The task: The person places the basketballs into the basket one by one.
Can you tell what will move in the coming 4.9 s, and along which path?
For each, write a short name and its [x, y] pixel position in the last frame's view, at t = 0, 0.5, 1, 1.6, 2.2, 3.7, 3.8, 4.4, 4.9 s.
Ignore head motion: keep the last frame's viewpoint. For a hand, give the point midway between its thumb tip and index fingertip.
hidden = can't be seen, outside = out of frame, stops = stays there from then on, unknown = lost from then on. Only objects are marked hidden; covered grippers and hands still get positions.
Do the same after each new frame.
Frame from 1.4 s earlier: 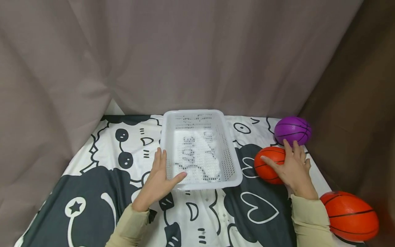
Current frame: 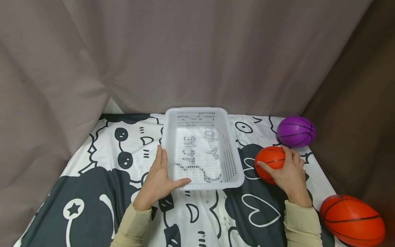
orange basketball: [272, 165] [272, 165] [274, 161] [273, 154] [263, 149] [217, 159] [217, 159] [212, 161] [211, 163]
right hand: [278, 154] [279, 153] [283, 149] [281, 145] [272, 144] [222, 158] [221, 158] [215, 159] [213, 160]

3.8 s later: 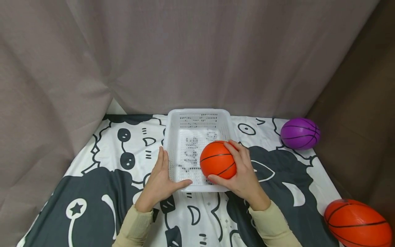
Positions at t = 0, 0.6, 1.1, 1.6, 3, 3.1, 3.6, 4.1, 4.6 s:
orange basketball: [218, 161] [214, 163] [213, 164] stops
orange basketball: [357, 224] [357, 224] [357, 224] [357, 224] [357, 224] [357, 224] [357, 224] [357, 224] [345, 216]
right hand: [223, 160] [217, 161] [215, 161] [213, 162] [220, 158] [227, 157] [315, 164] [367, 189] [360, 196]

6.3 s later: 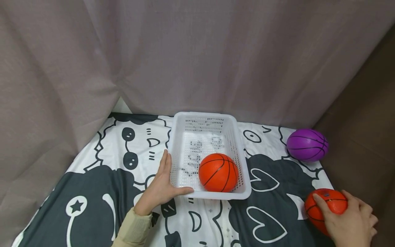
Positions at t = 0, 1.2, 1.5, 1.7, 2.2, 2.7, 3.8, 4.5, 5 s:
orange basketball: [329, 212] [280, 158] [270, 150] [264, 144] [251, 135] [235, 131] [218, 138] [216, 142] [215, 144]
right hand: [338, 193] [284, 146] [273, 139] [266, 134] [253, 125] [236, 124] [217, 133] [215, 135] [215, 138]

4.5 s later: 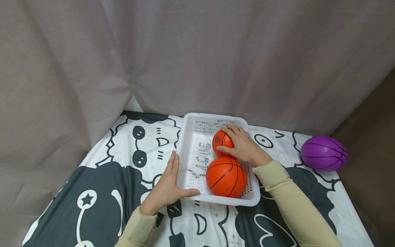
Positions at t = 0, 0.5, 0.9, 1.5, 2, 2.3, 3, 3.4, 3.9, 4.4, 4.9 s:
purple basketball: [324, 154] [324, 154] [324, 154] [324, 154] [324, 154] [324, 154] [323, 154] [322, 154] [320, 157] [318, 156] [301, 151]
right hand: [225, 138] [224, 141] [232, 141] [315, 136] [339, 149] [336, 151] [332, 149] [331, 149] [327, 152] [326, 151] [310, 146]

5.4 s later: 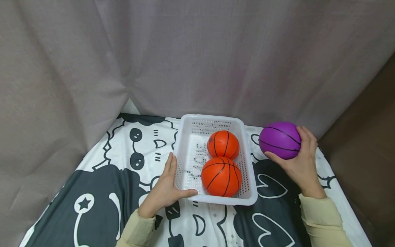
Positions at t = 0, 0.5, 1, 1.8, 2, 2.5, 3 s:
purple basketball: [281, 141] [258, 142] [240, 144] [235, 143] [228, 142] [224, 144] [229, 149]
right hand: [288, 141] [266, 144] [247, 148] [249, 144] [248, 145] [250, 151] [249, 151]

